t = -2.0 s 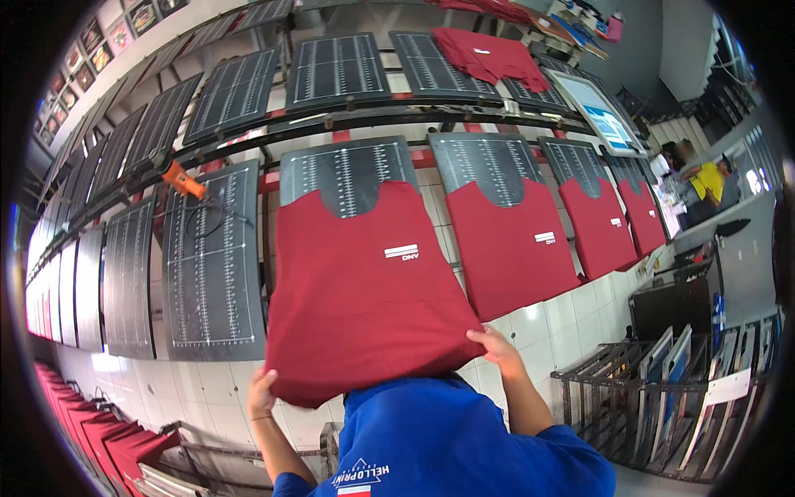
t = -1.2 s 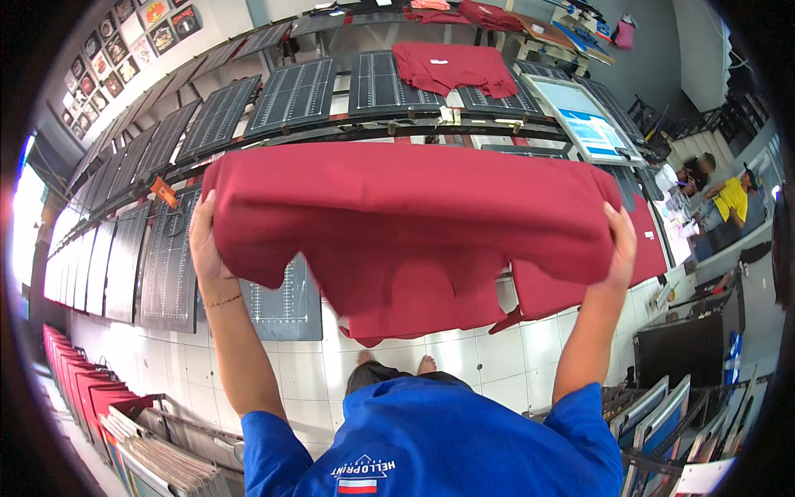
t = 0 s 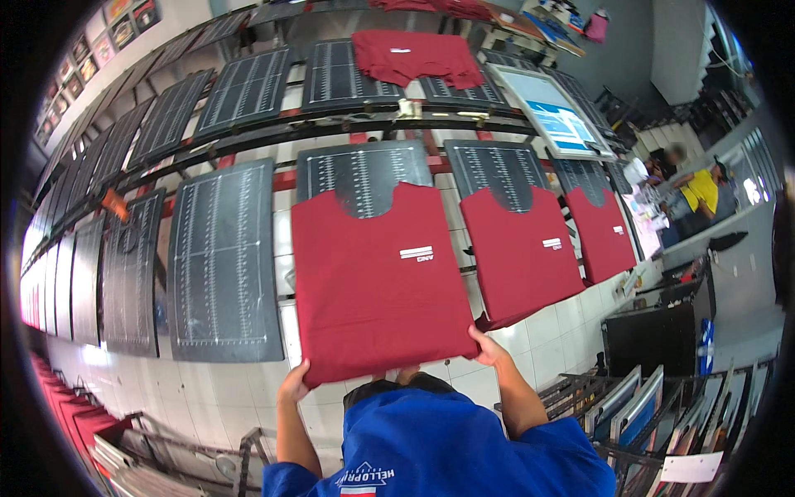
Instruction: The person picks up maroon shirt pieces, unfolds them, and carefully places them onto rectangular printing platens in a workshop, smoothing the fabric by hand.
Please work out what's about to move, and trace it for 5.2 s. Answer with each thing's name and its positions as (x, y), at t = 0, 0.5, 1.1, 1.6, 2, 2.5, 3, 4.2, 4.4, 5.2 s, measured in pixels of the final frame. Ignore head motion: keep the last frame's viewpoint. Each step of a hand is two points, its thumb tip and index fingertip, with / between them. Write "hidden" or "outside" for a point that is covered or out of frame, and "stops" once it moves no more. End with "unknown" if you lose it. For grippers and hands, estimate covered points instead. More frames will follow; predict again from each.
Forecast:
maroon shirt piece with white logo: (379, 286) (486, 314) (580, 222) (528, 276) (529, 254) (529, 254) (529, 254) hidden hidden hidden
maroon shirt piece with white logo: (602, 239) (602, 239) (602, 239) (602, 239) (602, 239) (593, 240) (666, 246) (535, 267) (528, 265) (507, 253)
left hand: (307, 359)/(319, 356) (259, 390)/(230, 330) (542, 225)/(528, 199) (475, 356)/(472, 348) (464, 357)/(458, 354) (584, 273)/(569, 279) (613, 292)/(597, 267) (481, 333)/(479, 330) (474, 342)/(472, 339) (470, 298)/(460, 304)
right hand: (470, 324)/(455, 325) (628, 325)/(629, 279) (681, 226)/(672, 211) (594, 307)/(587, 303) (579, 314)/(573, 315) (629, 261)/(616, 266) (697, 263)/(688, 241) (596, 288)/(590, 284) (593, 297)/(590, 297) (573, 265)/(554, 275)

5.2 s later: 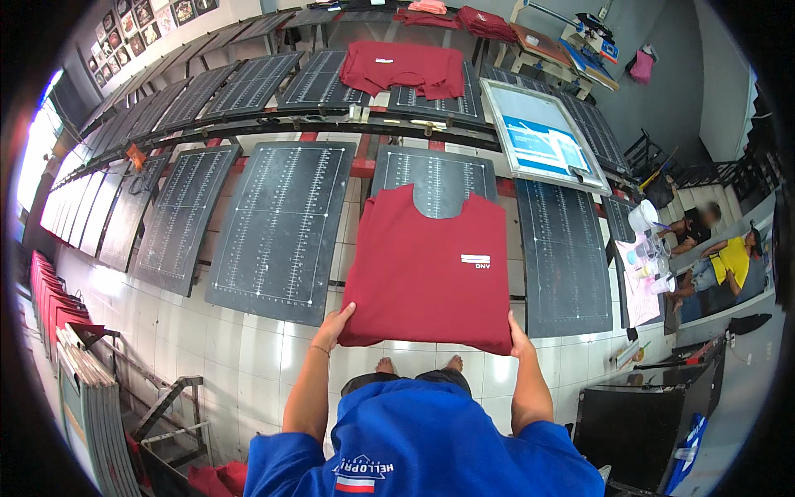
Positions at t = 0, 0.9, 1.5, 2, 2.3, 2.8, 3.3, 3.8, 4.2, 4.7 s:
maroon shirt piece with white logo: (429, 273) (431, 290) (279, 227) (218, 186) (250, 126) (281, 83) stops
left hand: (353, 304)/(355, 310) (315, 251)/(329, 247) (157, 183)/(170, 186) (130, 134)/(137, 143) (174, 75)/(180, 79) (209, 92)/(210, 95) (198, 236)/(203, 240) (227, 273)/(232, 273) (299, 342)/(307, 343) (298, 364)/(303, 362)
right hand: (512, 308)/(491, 315) (563, 279)/(553, 267) (394, 193)/(399, 195) (290, 103)/(302, 111) (293, 39)/(297, 43) (318, 69)/(320, 76) (320, 255)/(317, 259) (298, 257)/(303, 258) (354, 281)/(355, 285) (309, 267)/(309, 268)

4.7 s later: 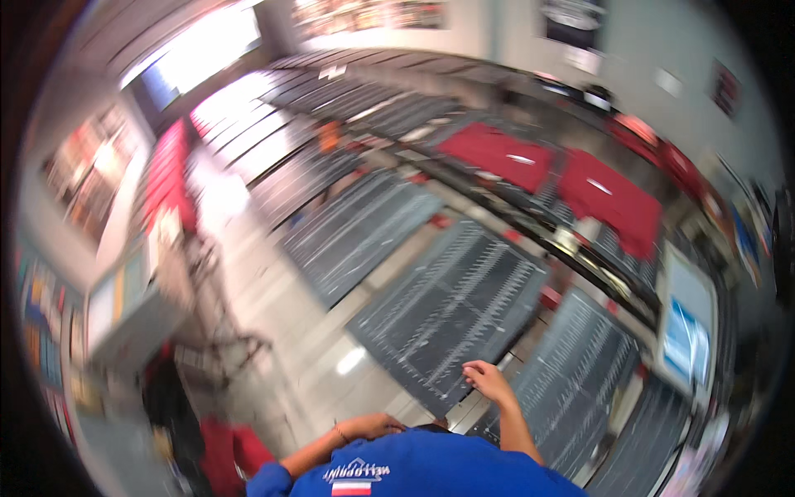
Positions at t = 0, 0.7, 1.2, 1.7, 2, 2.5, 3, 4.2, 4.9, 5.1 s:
plain maroon shirt piece: (234, 454) (217, 460) (160, 382) (305, 312) (381, 307) (388, 254) (345, 237) (369, 224) (364, 194) (324, 197)
plain maroon shirt piece: (234, 454) (220, 461) (172, 388) (315, 316) (393, 314) (404, 274) (380, 272) (439, 318) (548, 465) (381, 315)
left hand: (399, 433)/(402, 431) (240, 482)/(250, 484) (204, 419)/(203, 408) (298, 308)/(311, 291) (360, 247)/(345, 255) (392, 204)/(398, 220) (421, 257)/(416, 266) (363, 160)/(369, 169) (388, 89)/(399, 97) (407, 169)/(406, 171)
right hand: (466, 370)/(463, 368) (301, 370)/(305, 369) (257, 394)/(259, 373) (350, 346)/(364, 356) (480, 389)/(486, 379) (592, 382)/(599, 372) (373, 293)/(403, 290) (610, 413)/(607, 410) unknown

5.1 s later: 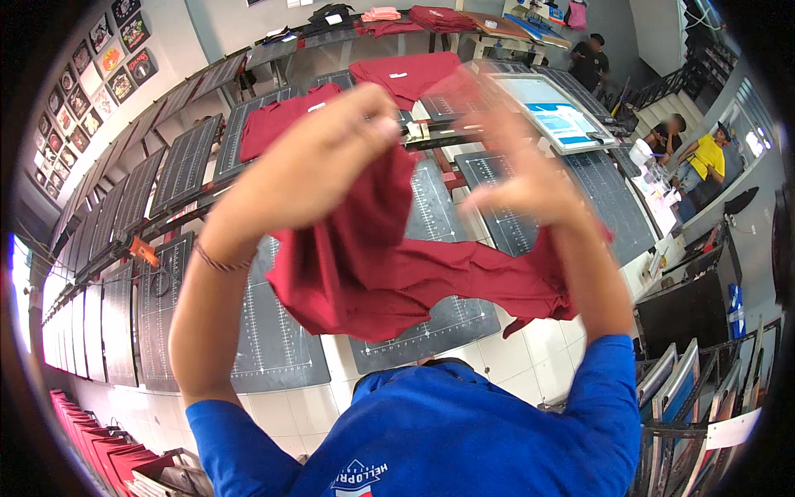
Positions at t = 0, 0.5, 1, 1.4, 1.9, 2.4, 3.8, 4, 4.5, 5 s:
plain maroon shirt piece: (348, 248) (459, 268) (388, 219) (367, 129) (397, 252) (412, 275) (409, 278) (417, 307) (431, 347) (418, 295)
plain maroon shirt piece: (534, 280) (534, 280) (534, 280) (534, 280) (534, 280) (546, 265) (556, 249) stops
left hand: (389, 128)/(376, 136) (370, 186)/(354, 69) (257, 156)/(264, 143) (121, 210)/(124, 181) (330, 379)/(333, 366) (354, 327)/(347, 320) (345, 371)/(352, 371) (353, 401)/(360, 402) (369, 430)/(368, 435) (353, 250)/(345, 235)
right hand: (480, 183)/(488, 88) (460, 191)/(455, 184) (527, 136)/(521, 123) (630, 108)/(623, 91) (546, 316)/(535, 302) (576, 244)/(579, 240) (514, 321)/(505, 318) (515, 352)/(513, 349) (517, 384)/(522, 389) (449, 228)/(447, 212)

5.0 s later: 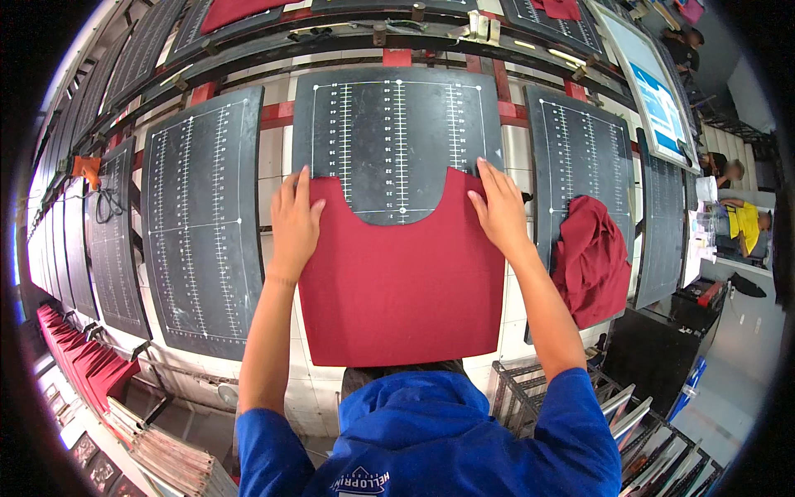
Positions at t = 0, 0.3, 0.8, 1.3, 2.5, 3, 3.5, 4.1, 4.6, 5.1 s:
plain maroon shirt piece: (402, 280) (401, 278) (396, 271) (401, 272) (396, 265) (401, 269) (420, 281) (451, 295) stops
plain maroon shirt piece: (591, 263) (591, 263) (591, 263) (591, 263) (591, 263) (591, 263) (591, 263) (594, 264) (578, 267) (732, 318)
left hand: (317, 202)/(308, 177) (317, 178)/(309, 177) (318, 161)/(307, 163) (288, 214)/(286, 201) (299, 317)/(286, 299) (409, 278)/(387, 244) (509, 358)/(520, 327) (571, 253)/(554, 233) (561, 255)/(553, 254) unknown
right hand: (476, 197)/(481, 172) (474, 178)/(478, 174) (472, 165)/(476, 164) (513, 169)/(531, 160) (326, 339)/(307, 299) (446, 275)/(450, 232) (544, 305)/(552, 296) (620, 315)/(614, 313) (604, 241)/(602, 236) unknown

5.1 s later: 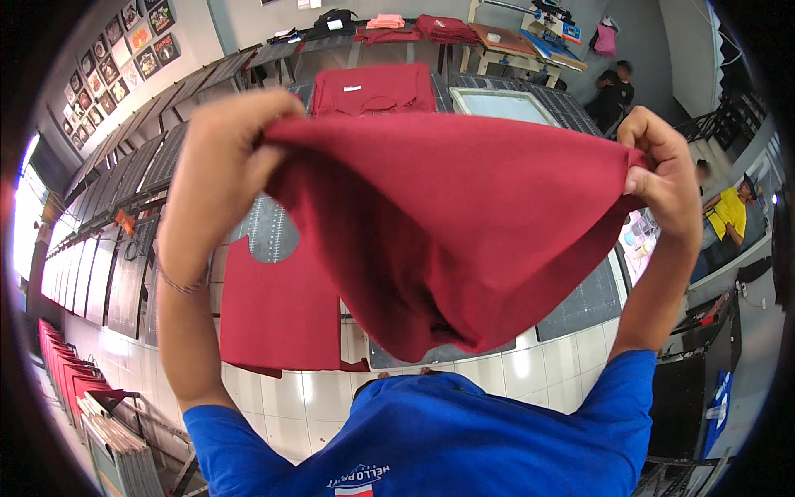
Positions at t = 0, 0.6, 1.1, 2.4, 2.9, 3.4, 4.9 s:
plain maroon shirt piece: (453, 217) (511, 199) (454, 186) (432, 290) (439, 299) (434, 344) (435, 309)
left hand: (293, 145)/(296, 119) (432, 69)/(430, 47) outside (345, 390)/(346, 375) (374, 356)/(384, 356) (350, 409)/(356, 413) (383, 227)/(371, 230)
right hand: (623, 164)/(625, 152) outside (512, 211)/(503, 184) (542, 379)/(539, 368) (525, 349)/(514, 349) (514, 408)/(514, 414) (478, 223)/(481, 224)

